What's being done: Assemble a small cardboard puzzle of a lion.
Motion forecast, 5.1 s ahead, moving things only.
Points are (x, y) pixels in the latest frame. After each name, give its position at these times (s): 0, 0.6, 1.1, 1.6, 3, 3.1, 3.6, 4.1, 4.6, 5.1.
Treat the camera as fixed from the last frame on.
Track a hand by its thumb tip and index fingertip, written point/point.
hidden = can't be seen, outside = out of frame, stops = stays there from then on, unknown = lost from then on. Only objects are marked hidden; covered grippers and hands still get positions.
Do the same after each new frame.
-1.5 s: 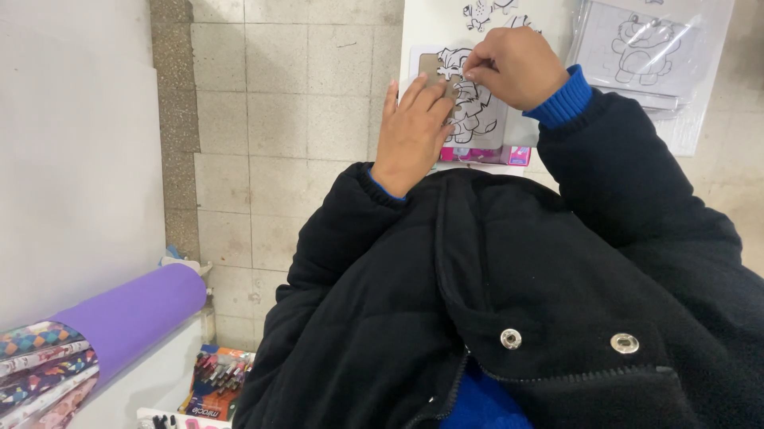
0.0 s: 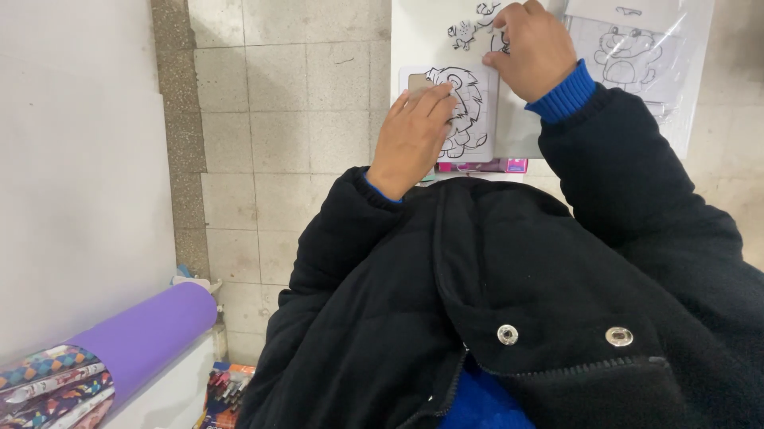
white puzzle piece with curved mane outline: (504, 42) (462, 84) (429, 86) (432, 83) (500, 57) (505, 55) stops
white puzzle piece with crossed lines: hidden hidden (511, 48) (511, 48) (463, 85) (446, 96) (419, 95) (429, 91) (427, 92) (424, 96)
left hand: (447, 130)/(453, 104) (431, 115)/(431, 81) (417, 97)/(417, 82) (416, 80)/(417, 77) (452, 105)/(452, 86) (450, 106)/(449, 87) (413, 96)/(413, 78) (423, 90)/(422, 81) (422, 104)/(423, 81) (425, 103)/(420, 89)
right hand: (487, 56)/(504, 28) (479, 72)/(480, 65) (483, 82)/(475, 74) (467, 104)/(461, 82) (481, 77)/(479, 70) (468, 92)/(464, 83) (459, 106)/(456, 88) (454, 112)/(442, 91) (453, 106)/(438, 87) (526, 64)/(534, 39)

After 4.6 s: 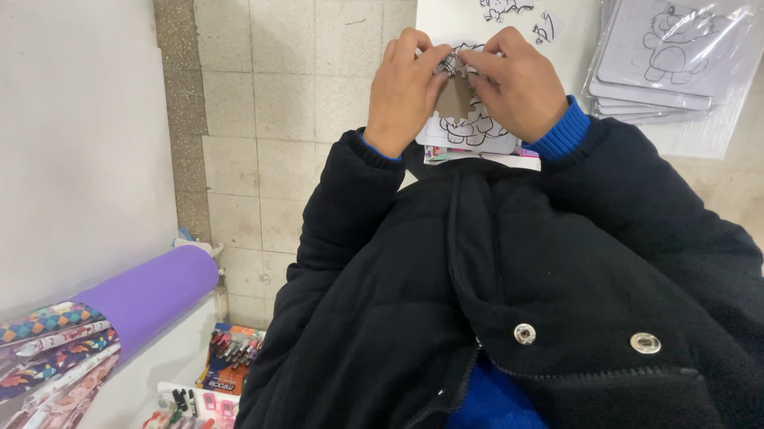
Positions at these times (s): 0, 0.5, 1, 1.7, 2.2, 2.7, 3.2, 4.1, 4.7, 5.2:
white puzzle piece with curved mane outline: (544, 27) (544, 27) (545, 26) (434, 60) (443, 54) (449, 54) (450, 58) (442, 61) (440, 62) (439, 68)
white puzzle piece with crossed lines: (451, 63) (447, 67) (467, 11) (462, 18) stops
left hand: (443, 75)/(446, 50) (446, 75)/(442, 58) (451, 17)/outside (426, 79)/(426, 50) (432, 75)/(439, 39) (441, 70)/(447, 43) (435, 74)/(443, 66) (431, 83)/(435, 69) (437, 87)/(443, 67) (440, 82)/(437, 58)
right hand: (476, 80)/(461, 57) (561, 37)/(574, 8) (541, 32)/(557, 10) (447, 63)/(435, 25) (457, 71)/(441, 31) (459, 70)/(444, 15) (473, 82)/(467, 63) (484, 91)/(460, 71) (472, 98)/(464, 72) (474, 93)/(463, 71)

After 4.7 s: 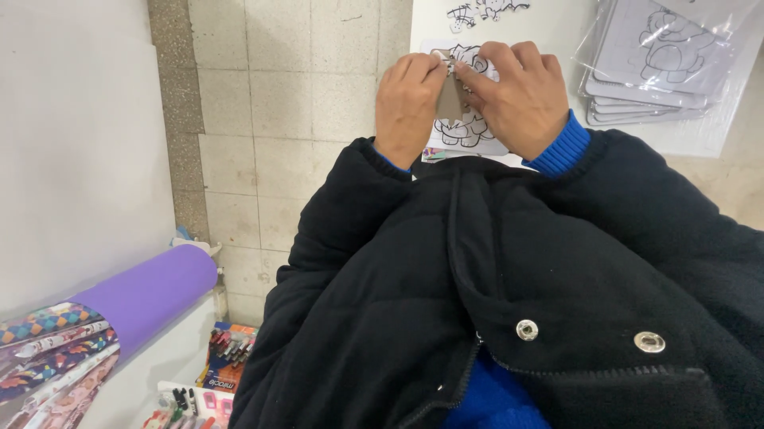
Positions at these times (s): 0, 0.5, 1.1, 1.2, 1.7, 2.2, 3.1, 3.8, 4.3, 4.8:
white puzzle piece with curved mane outline: (441, 58) (439, 64) (443, 56) (443, 55) (449, 55) (446, 44) stops
white edge puzzle piece with mane outline: hidden hidden hidden hidden hidden hidden hidden (515, 14) (447, 69) (445, 72)
left hand: (437, 84)/(443, 63) (440, 79)/(437, 55) (445, 57)/(442, 45) (442, 55)/(442, 46) (444, 52)/(444, 51) (438, 87)/(445, 57) (483, 96)/(479, 54) (433, 93)/(432, 69) (434, 75)/(431, 60) (437, 82)/(431, 58)
right hand: (472, 94)/(464, 69) (474, 90)/(462, 67) (476, 92)/(465, 67) (475, 93)/(465, 68) (474, 92)/(463, 67) (485, 107)/(480, 64) (513, 19)/outside (508, 16)/(513, 6) (464, 79)/(463, 36) (456, 94)/(458, 75)

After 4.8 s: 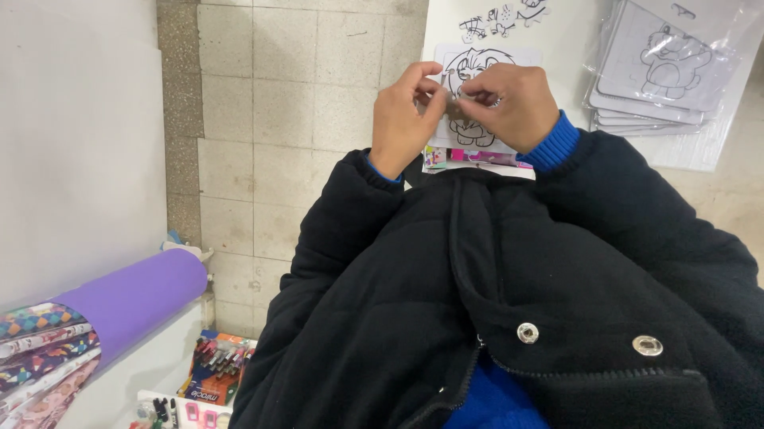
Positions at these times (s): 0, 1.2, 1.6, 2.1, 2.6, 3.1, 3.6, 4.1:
left hand: (444, 91)/(439, 68) (442, 100)/(444, 76) (445, 97)/(447, 81) (437, 92)/(446, 79) (443, 103)/(446, 82) (445, 103)/(450, 64) stops
right hand: (462, 104)/(464, 85) (481, 103)/(461, 93) (480, 97)/(466, 91) (469, 94)/(466, 84) (473, 95)/(464, 85) (478, 96)/(462, 83) (469, 98)/(465, 79) (453, 96)/(466, 72)

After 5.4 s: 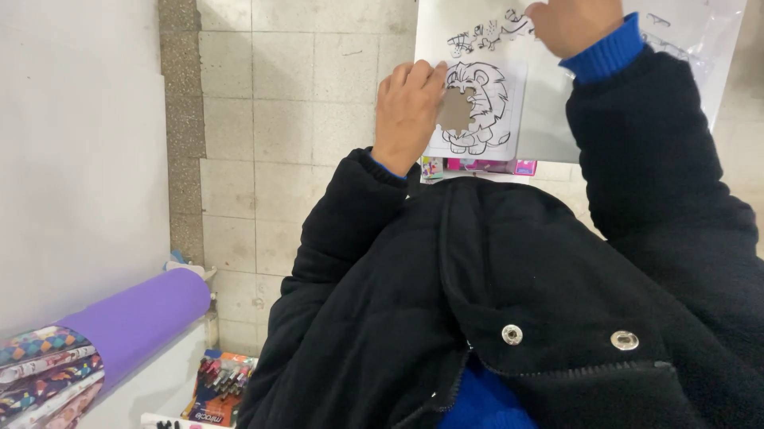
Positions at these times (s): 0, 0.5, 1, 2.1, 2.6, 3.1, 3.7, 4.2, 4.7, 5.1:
white puzzle piece with bold curved line: (516, 23) (507, 24) (464, 96) (444, 104) (451, 102) (461, 92) (466, 95) (461, 98) (460, 102) (456, 106)
left hand: (442, 94)/(445, 64) (444, 97)/(447, 68) (460, 102)/(462, 87) (424, 101)/(426, 52) (422, 102)/(428, 58) (443, 101)/(446, 79) (447, 96)/(452, 87) (452, 103)/(453, 83) (450, 108)/(454, 88) (444, 118)/(453, 91)
right hand: (530, 19)/(538, 9) (503, 30)/(522, 27) (477, 81)/(468, 59) (460, 115)/(451, 103) (470, 99)/(454, 89) (488, 87)/(480, 70) (488, 109)/(487, 91) (481, 112)/(477, 97) stops

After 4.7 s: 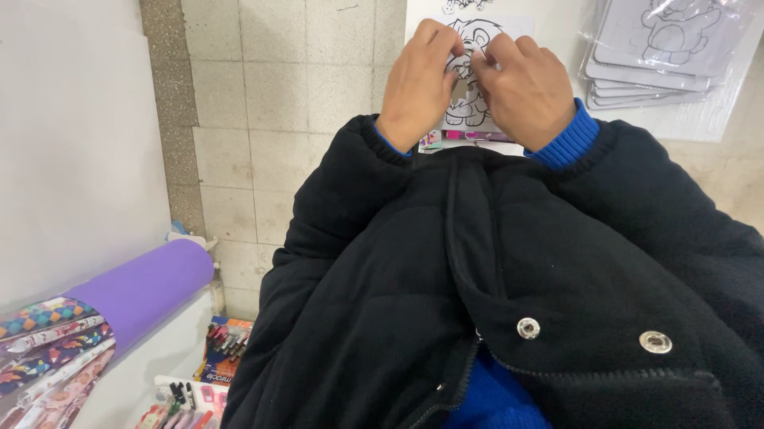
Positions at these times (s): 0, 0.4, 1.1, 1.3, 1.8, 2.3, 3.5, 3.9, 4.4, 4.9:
white puzzle piece with bold curved line: (463, 67) (458, 71) (467, 79) (468, 78) (465, 74) outside hidden hidden hidden hidden
white puzzle piece with whisker dots: outside outside outside outside (505, 28) (514, 42) (465, 79) (468, 81) stops
left hand: (451, 73)/(456, 50) (445, 85)/(455, 54) (453, 89)/(460, 72) (453, 90)/(462, 71) (453, 84)/(464, 58) outside (446, 79)/(462, 68) (454, 80)/(459, 62) (450, 83)/(455, 71) (451, 82)/(456, 71)
right hand: (482, 79)/(478, 60) (487, 76)/(478, 57) (488, 11)/(497, 3) (488, 4)/outside (520, 25)/(523, 18) (531, 37)/(520, 22) (496, 82)/(488, 62) (483, 85)/(480, 70) (480, 92)/(483, 80) (481, 91)/(481, 79)

